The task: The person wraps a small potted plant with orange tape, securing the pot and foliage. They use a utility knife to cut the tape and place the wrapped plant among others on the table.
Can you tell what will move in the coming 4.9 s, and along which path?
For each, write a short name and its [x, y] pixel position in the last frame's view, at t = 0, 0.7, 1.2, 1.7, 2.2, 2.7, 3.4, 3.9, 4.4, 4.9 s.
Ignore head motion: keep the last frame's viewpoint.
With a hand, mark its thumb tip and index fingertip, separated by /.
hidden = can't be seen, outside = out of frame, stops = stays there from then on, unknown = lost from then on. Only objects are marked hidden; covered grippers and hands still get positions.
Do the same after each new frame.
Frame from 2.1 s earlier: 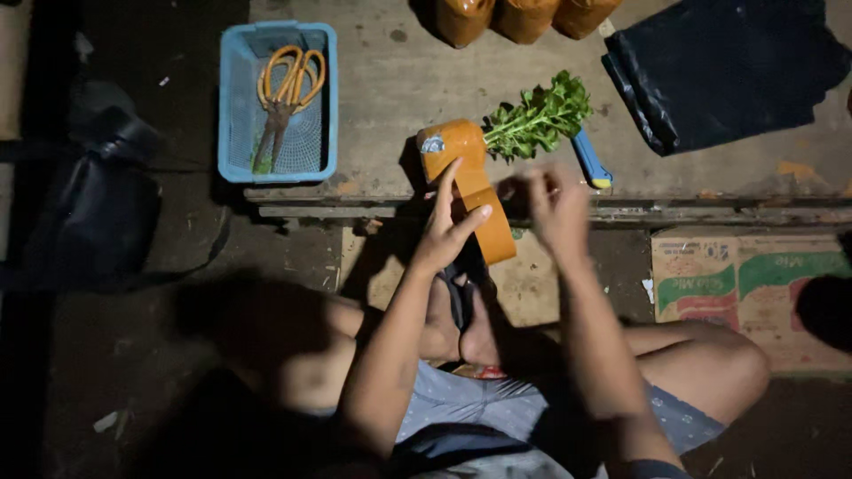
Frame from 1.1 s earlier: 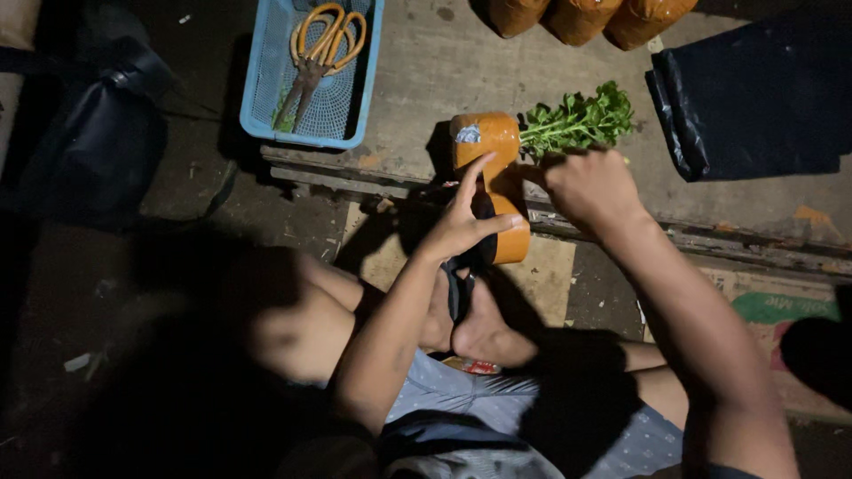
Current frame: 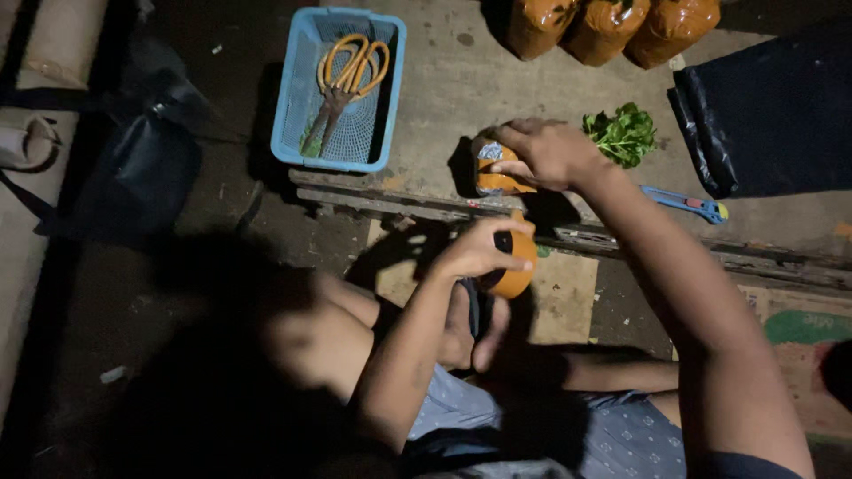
small leafy plant in orange-taped pot: [509, 160] [516, 154] [521, 178] [526, 149] [545, 147] [545, 147] [545, 147] [549, 145] [548, 144] [545, 153]
orange tape roll: [510, 259] [512, 274] [479, 241] [487, 253] [518, 227] [507, 244] [539, 207] [536, 201] [536, 204] [534, 217]
left hand: [530, 267]/[532, 231] [519, 285]/[538, 233] [483, 246]/[484, 190] [488, 264]/[498, 196] [510, 225]/[478, 158] [487, 207]/[485, 204] [516, 96]/[508, 96] [516, 100]/[510, 105] [509, 94]/[510, 65] [547, 174]/[534, 124]
right hand: [492, 176]/[488, 130] [530, 190]/[508, 123] [522, 219]/[505, 139] [521, 178]/[505, 121] [510, 272]/[527, 236] [504, 283]/[516, 262] [543, 196]/[531, 209] [541, 191]/[533, 207] [539, 195]/[535, 212] [537, 207]/[530, 217]

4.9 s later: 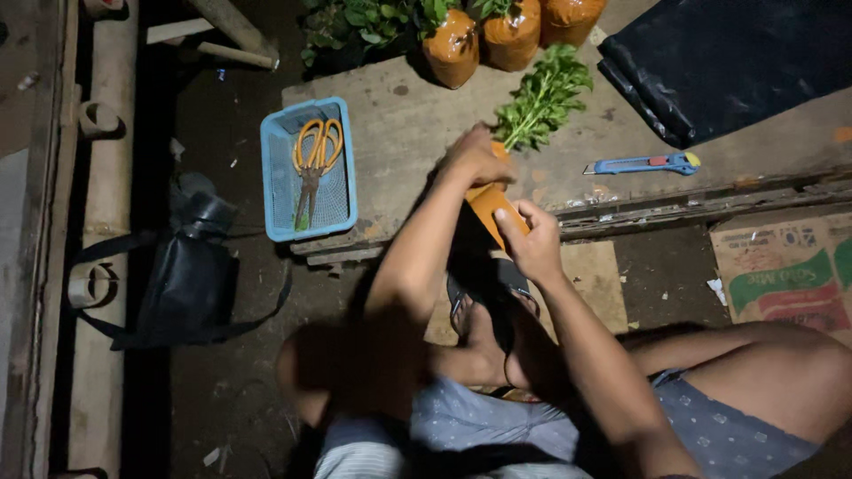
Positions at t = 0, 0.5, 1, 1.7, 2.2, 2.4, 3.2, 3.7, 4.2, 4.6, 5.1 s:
small leafy plant in orange-taped pot: [494, 161] [501, 180] [504, 179] [492, 189] [491, 186] [488, 185] [485, 196] [483, 195] [488, 190] [485, 191] [490, 185]
orange tape roll: [503, 222] [518, 250] [513, 239] [523, 246] [523, 243] [526, 235] [497, 249] [527, 245] [500, 243] [498, 244] [515, 250]
left hand: [510, 178]/[487, 137] [516, 197]/[513, 191] [521, 178]/[501, 144] [511, 194]/[503, 157] [508, 188]/[503, 151] [507, 178]/[473, 129] [501, 201]/[497, 163] [492, 199]/[488, 155] [505, 201]/[480, 138] [501, 210]/[501, 146] [519, 176]/[476, 125]
right hand: [501, 212]/[500, 223] [516, 242]/[515, 244] [504, 227]/[512, 235] [518, 242]/[522, 237] [522, 238]/[526, 246] [523, 232]/[527, 242] [490, 255]/[494, 242] [519, 245]/[523, 242] [496, 255]/[499, 241] [499, 248]/[499, 242] [511, 243]/[514, 250]

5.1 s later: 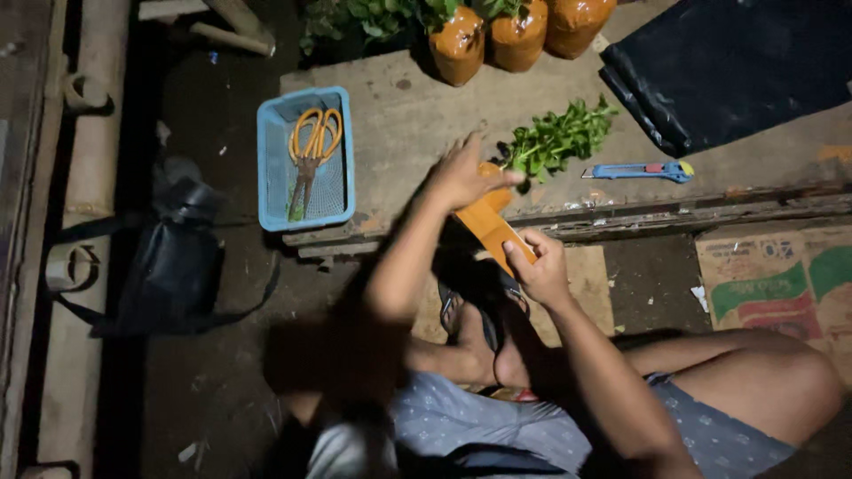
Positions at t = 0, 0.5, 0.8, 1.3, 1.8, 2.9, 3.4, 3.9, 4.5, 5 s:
small leafy plant in orange-taped pot: [490, 185] [485, 185] [474, 169] [467, 172] [470, 188] [470, 188] [470, 188] [465, 189] [484, 175] [408, 173]
orange tape roll: [511, 250] [500, 250] [481, 239] [485, 247] [489, 259] [496, 264] [498, 262] [498, 261] [478, 310] [373, 334]
blue utility knife: [639, 170] [639, 170] [639, 170] [639, 170] [639, 170] [518, 213] [648, 176] [672, 166] stops
left hand: [518, 177]/[478, 124] [485, 154]/[470, 164] [469, 141]/[460, 150] [485, 151]/[458, 129] [500, 262]/[468, 213] [508, 270]/[474, 213] [513, 267]/[498, 230] [515, 265]/[497, 228] [489, 338]/[490, 284] [355, 355]/[363, 281]
right hand: [508, 243]/[510, 251] [501, 238]/[502, 255] [484, 232]/[486, 246] [494, 235]/[489, 251] [513, 242]/[496, 252] [535, 227]/[503, 217] [655, 189]/[649, 167] [463, 229]/[437, 169] [462, 171]/[441, 149] [428, 200]/[401, 200]

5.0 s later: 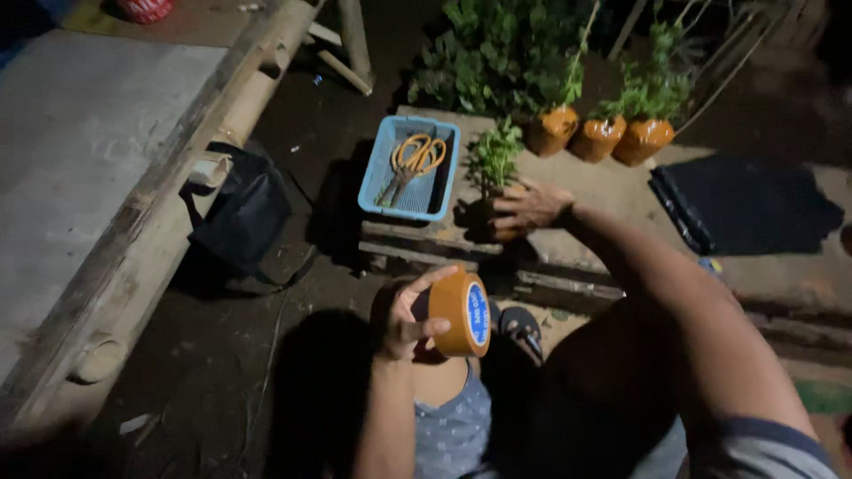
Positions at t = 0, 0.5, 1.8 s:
small leafy plant in orange-taped pot: [502, 206] [519, 206] [519, 206]
orange tape roll: [458, 314] [508, 339] [606, 202]
left hand: [446, 324]/[455, 271] [485, 357]/[494, 275] [433, 340]/[430, 330]
right hand: [507, 233]/[484, 227] [548, 208]/[523, 186] [564, 205]/[564, 195]

